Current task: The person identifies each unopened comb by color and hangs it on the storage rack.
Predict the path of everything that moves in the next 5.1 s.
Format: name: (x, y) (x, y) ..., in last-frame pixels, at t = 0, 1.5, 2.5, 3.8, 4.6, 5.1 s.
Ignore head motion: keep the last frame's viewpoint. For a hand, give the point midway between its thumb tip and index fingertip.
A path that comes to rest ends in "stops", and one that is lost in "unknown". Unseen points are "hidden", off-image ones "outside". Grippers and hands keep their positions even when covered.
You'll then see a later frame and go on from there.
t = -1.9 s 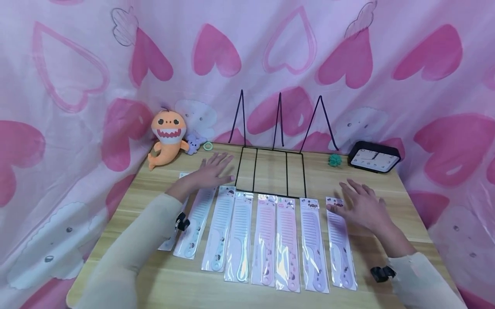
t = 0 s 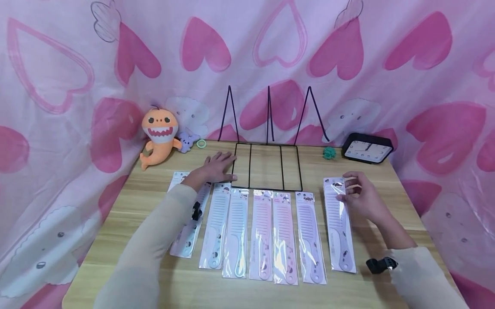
purple comb in clear packet: (340, 224) (319, 173) (311, 158) (304, 135) stops
right hand: (344, 187) (341, 149) (332, 134) (325, 108) (323, 112) (315, 158)

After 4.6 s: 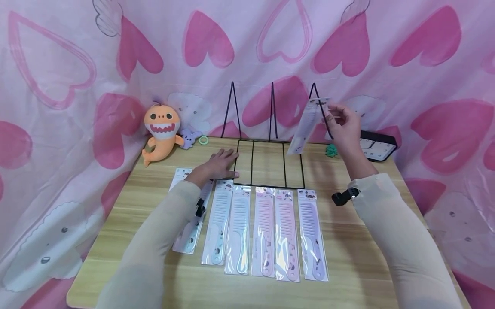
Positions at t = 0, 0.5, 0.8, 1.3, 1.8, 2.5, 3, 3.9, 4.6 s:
purple comb in clear packet: (312, 234) (312, 234) (312, 234) (313, 236) (313, 236) (314, 231) (316, 217) (321, 181) (320, 171)
right hand: (327, 110) (318, 156) (318, 178) (315, 196) (316, 197) (322, 190) (327, 178) (345, 148) (345, 144)

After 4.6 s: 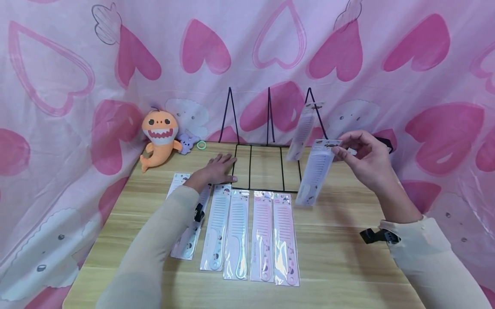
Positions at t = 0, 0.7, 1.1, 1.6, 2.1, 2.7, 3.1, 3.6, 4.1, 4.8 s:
purple comb in clear packet: (316, 173) (311, 162) (308, 151) (306, 143) (304, 139) stops
right hand: (340, 146) (334, 136) (331, 125) (327, 116) (326, 113) (327, 111) (328, 122) (324, 149) (308, 179) (291, 198)

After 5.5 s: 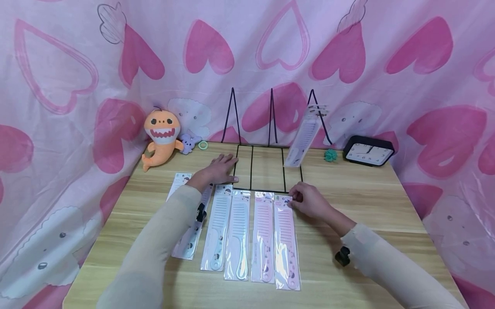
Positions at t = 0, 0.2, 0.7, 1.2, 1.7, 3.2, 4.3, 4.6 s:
pink comb in clear packet: (287, 242) (287, 241) (289, 233) (287, 220) (286, 211) (271, 179) (271, 175) (271, 173)
right hand: (291, 202) (292, 201) (295, 193) (297, 179) (294, 171) (288, 149) (287, 145) (286, 142)

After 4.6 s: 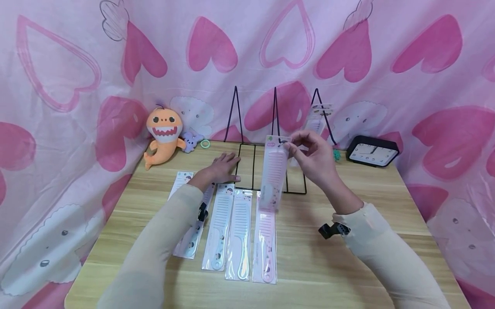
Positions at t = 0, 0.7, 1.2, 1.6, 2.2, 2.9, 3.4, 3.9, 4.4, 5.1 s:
pink comb in clear packet: (274, 173) (271, 160) (270, 152) (270, 146) (272, 142) (269, 138) stops
right hand: (290, 142) (288, 130) (287, 123) (287, 119) (287, 115) (287, 115) (286, 131) (285, 160) (275, 187) (270, 198)

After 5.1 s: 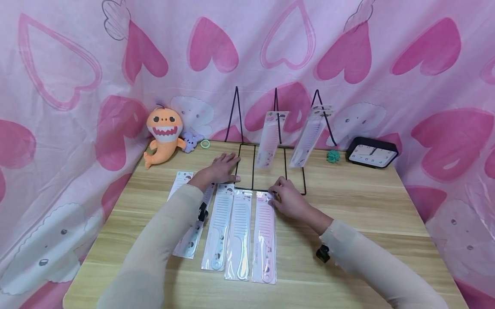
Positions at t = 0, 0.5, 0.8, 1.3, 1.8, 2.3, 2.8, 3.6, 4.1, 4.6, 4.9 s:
pink comb in clear packet: (265, 238) (265, 238) (265, 238) (268, 233) (268, 227) (269, 211) (275, 192) (275, 179) (275, 169) (274, 159) (273, 155)
right hand: (270, 198) (270, 197) (270, 196) (271, 189) (273, 182) (277, 171) (287, 156) (291, 146) (290, 137) (288, 127) (287, 123)

